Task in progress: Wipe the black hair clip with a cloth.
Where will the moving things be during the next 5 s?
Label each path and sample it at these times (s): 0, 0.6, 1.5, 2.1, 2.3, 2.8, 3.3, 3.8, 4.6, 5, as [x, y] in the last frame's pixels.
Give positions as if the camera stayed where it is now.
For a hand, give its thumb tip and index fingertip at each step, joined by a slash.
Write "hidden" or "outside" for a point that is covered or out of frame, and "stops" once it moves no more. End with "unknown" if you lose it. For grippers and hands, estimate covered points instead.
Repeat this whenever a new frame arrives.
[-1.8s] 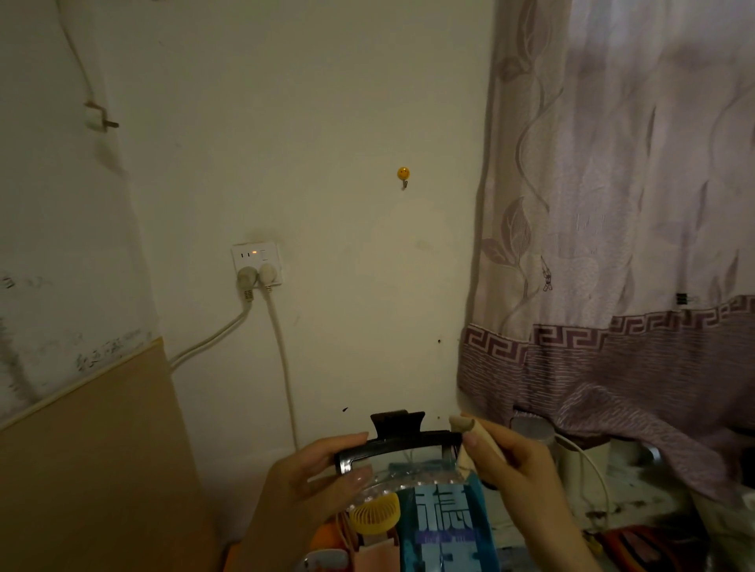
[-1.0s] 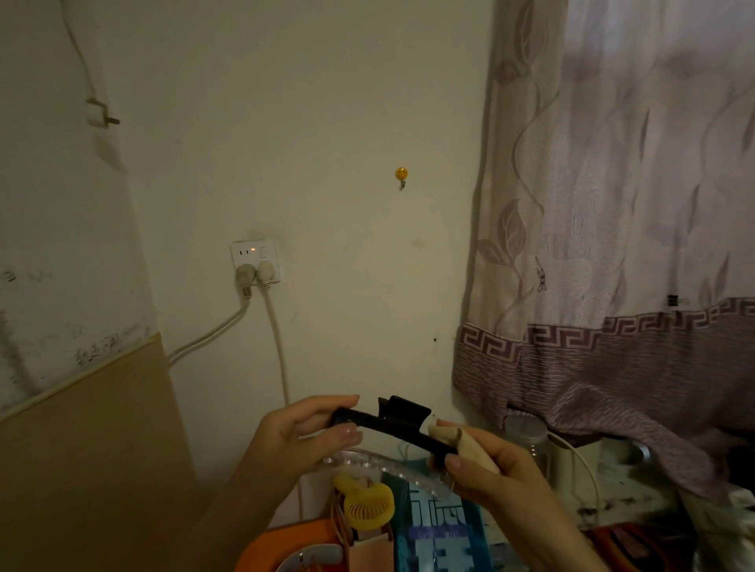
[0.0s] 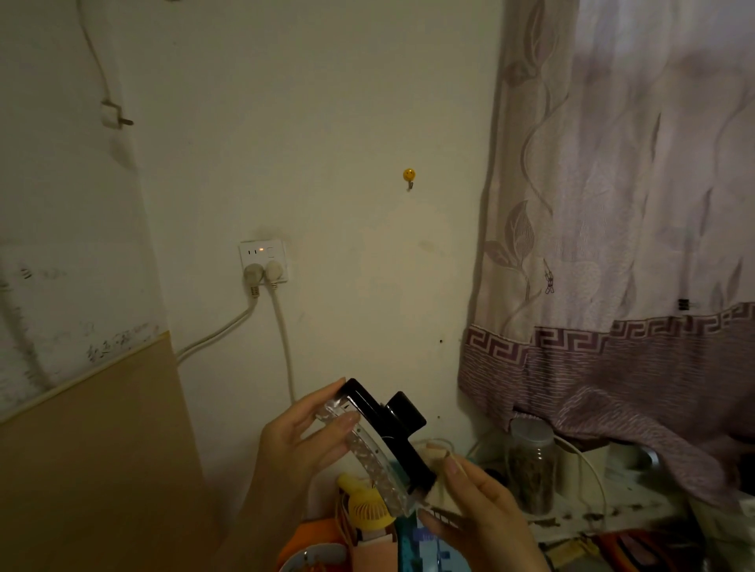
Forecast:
black claw clip with clear teeth: [383, 442] [412, 485] [398, 487] [405, 505] [396, 498] [397, 514] [386, 515] [396, 513] [404, 491] [399, 491]
small beige cloth: [440, 481] [450, 444] [467, 458] [444, 478] [456, 471] [441, 496] [463, 481] [443, 510] [439, 488] [430, 496]
left hand: [353, 424]/[351, 382] [399, 453]/[396, 401] [384, 456]/[381, 413] [385, 467]/[385, 419] [375, 459]/[375, 421] [381, 464]/[390, 431] [360, 454]/[377, 432] [369, 453]/[386, 435] [400, 483]/[401, 462] [387, 477]/[393, 466]
right hand: [435, 464]/[418, 457] [434, 437]/[420, 425] [446, 454]/[454, 437] [429, 471]/[428, 465] [448, 469]/[447, 457] [424, 487]/[424, 467] [461, 461]/[450, 452] [426, 494]/[412, 486] [424, 472]/[429, 459] [416, 479]/[421, 469]

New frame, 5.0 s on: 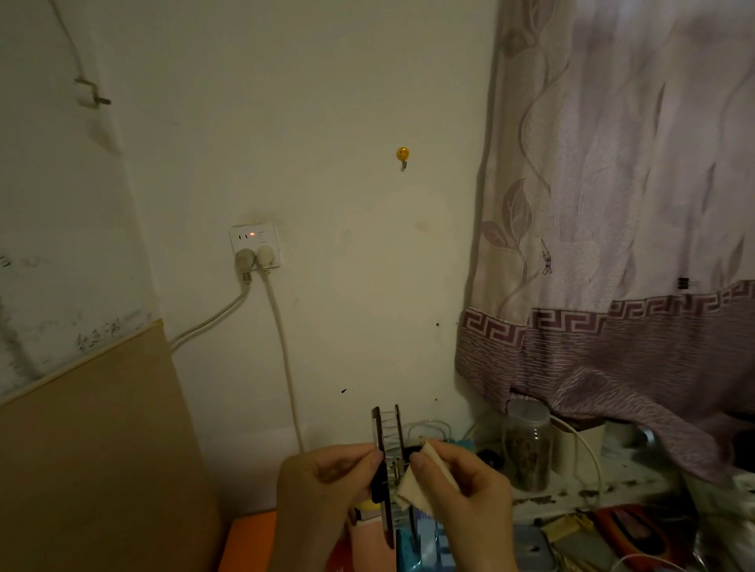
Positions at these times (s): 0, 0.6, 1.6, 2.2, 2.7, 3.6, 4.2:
black claw clip with clear teeth: [390, 474] [382, 476] [394, 476] [409, 476] [408, 476] [386, 476] [403, 518]
small beige cloth: [422, 479] [419, 481] [429, 487] [446, 477] [445, 476] [442, 519] [450, 525]
left hand: [379, 460]/[384, 449] [366, 462]/[371, 458] [357, 454]/[365, 441] [406, 499]/[390, 426] [425, 515]/[398, 427] [385, 500]/[369, 425] [406, 546]/[395, 450]
right hand: [408, 461]/[413, 452] [399, 467]/[402, 452] [407, 487]/[397, 461] [417, 485]/[415, 451] [421, 477]/[420, 445] [435, 506]/[419, 505] [441, 507]/[427, 518]

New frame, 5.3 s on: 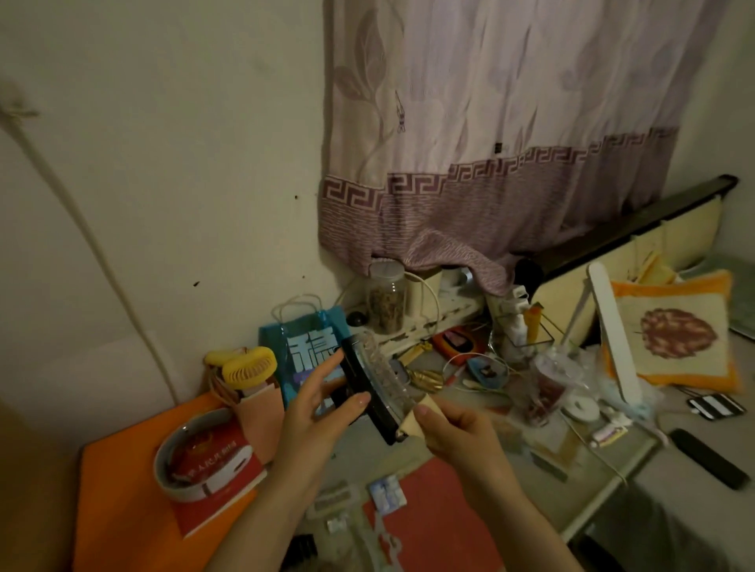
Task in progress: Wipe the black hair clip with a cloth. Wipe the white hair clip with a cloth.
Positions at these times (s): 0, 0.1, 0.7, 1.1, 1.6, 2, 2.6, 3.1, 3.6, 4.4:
black claw clip with clear teeth: [377, 387] [382, 391] [473, 385] [477, 379] [457, 396] [456, 402] stops
small beige cloth: [420, 416] [427, 420] [500, 397] [505, 390] [495, 391] [492, 392] [490, 389] [459, 420] [378, 489] [354, 570]
white triangular hair clip: hidden hidden hidden hidden hidden hidden hidden [338, 532] [309, 562] outside
left hand: [368, 393]/[346, 349] [375, 395]/[357, 356] [465, 383]/[450, 360] [473, 380]/[460, 365] [451, 395]/[437, 384] [450, 405]/[437, 393] [443, 409]/[430, 397] [413, 452]/[393, 443] [315, 549]/[282, 538] outside
right hand: [414, 407]/[404, 428] [420, 414]/[410, 426] [496, 392]/[496, 398] [503, 382]/[504, 392] [492, 383]/[487, 385] [490, 387]/[487, 385] [488, 386]/[483, 382] [450, 414]/[448, 414] [371, 495]/[370, 495] [346, 563]/[342, 568]

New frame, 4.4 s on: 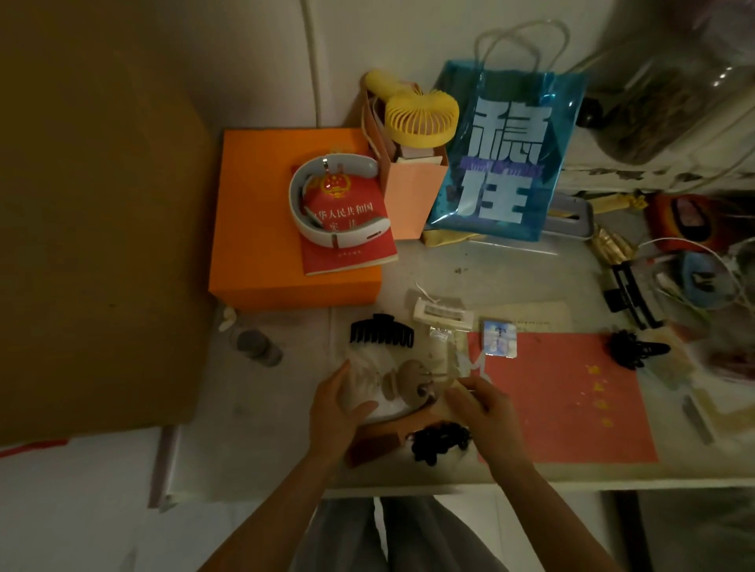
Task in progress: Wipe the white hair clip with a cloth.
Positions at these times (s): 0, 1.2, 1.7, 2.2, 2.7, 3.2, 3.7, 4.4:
small beige cloth: [454, 399] [463, 399] [505, 274] [601, 228] [708, 178] [745, 128] outside outside
white triangular hair clip: [361, 377] [360, 373] [454, 287] [754, 198] hidden hidden hidden hidden
left hand: [377, 402]/[349, 361] [373, 385]/[348, 359] [446, 312]/[423, 259] [590, 292]/[535, 160] [625, 74]/outside outside outside unknown
right hand: [449, 389]/[443, 389] [460, 384]/[452, 385] [511, 262]/[493, 258] [592, 207]/[548, 196] [681, 145]/[638, 156] [733, 92]/[649, 84] outside [712, 45]/outside

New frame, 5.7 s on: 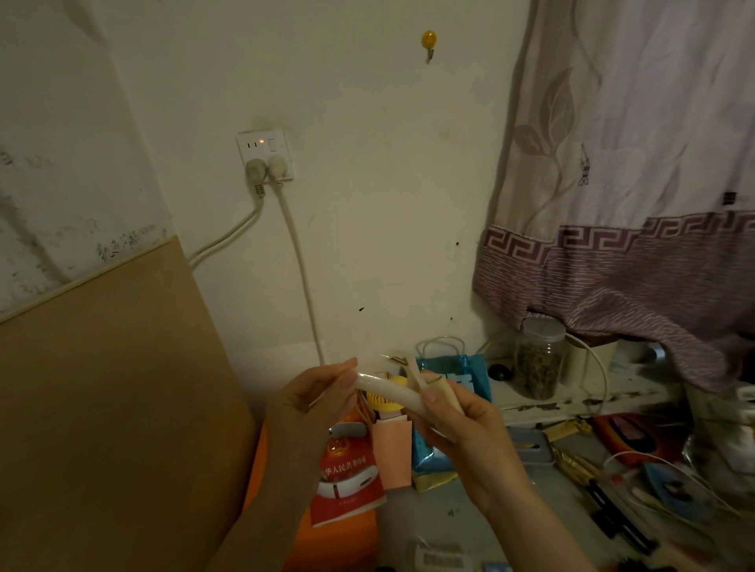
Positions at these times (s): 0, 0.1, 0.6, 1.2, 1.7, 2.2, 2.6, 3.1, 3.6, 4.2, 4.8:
small beige cloth: [440, 392] [446, 392] [447, 389] [442, 376] [462, 359] [427, 365] [428, 367] [420, 407] [441, 346] [417, 389] [419, 355]
white triangular hair clip: [401, 387] [405, 388] [389, 400] [399, 412] [396, 394] [411, 391] [411, 378] [401, 352] [406, 369] [375, 331] [394, 325]
left hand: [348, 381]/[352, 365] [363, 382]/[358, 359] [399, 369]/[409, 348] [408, 374]/[413, 369] [391, 367]/[394, 345] [397, 364]/[395, 344] [398, 374]/[401, 353] [389, 358]/[386, 336] [394, 365]/[399, 344] [352, 331]/[353, 314] [381, 333]/[385, 312]
right hand: [421, 394]/[411, 381] [428, 391]/[417, 379] [426, 393]/[410, 387] [438, 379]/[416, 374] [471, 346]/[450, 366] [431, 352]/[414, 374] [425, 361]/[413, 365] [412, 397]/[407, 379] [439, 338]/[433, 324] [408, 383]/[398, 359] [415, 347]/[404, 321]

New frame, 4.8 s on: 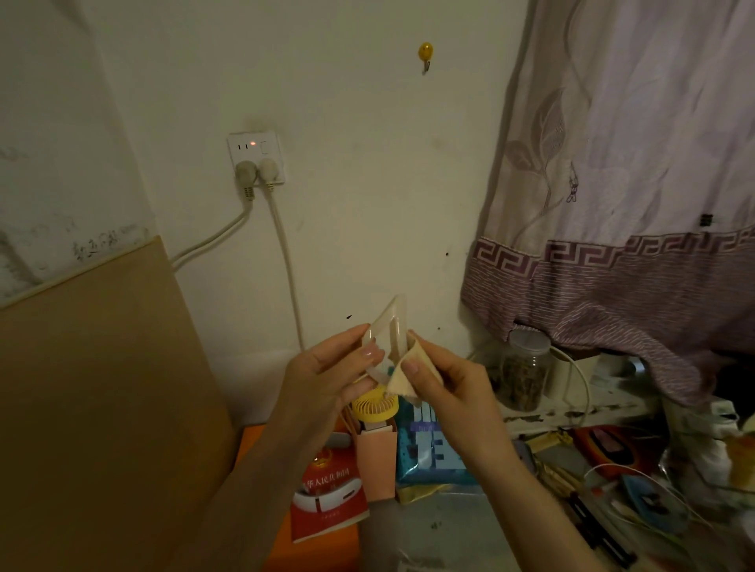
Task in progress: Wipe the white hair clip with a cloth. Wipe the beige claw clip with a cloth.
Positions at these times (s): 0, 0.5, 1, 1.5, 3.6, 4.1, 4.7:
small beige cloth: [410, 370] [432, 375] [450, 356] [450, 393] hidden hidden outside
white triangular hair clip: [387, 340] [384, 360] [413, 395] [401, 412] hidden hidden outside
left hand: [373, 347]/[378, 325] [362, 352]/[367, 332] [404, 390]/[411, 362] [394, 375]/[401, 362] unknown
right hand: [407, 361]/[396, 335] [433, 370]/[420, 377] [454, 353]/[434, 332] [451, 381]/[432, 366] unknown

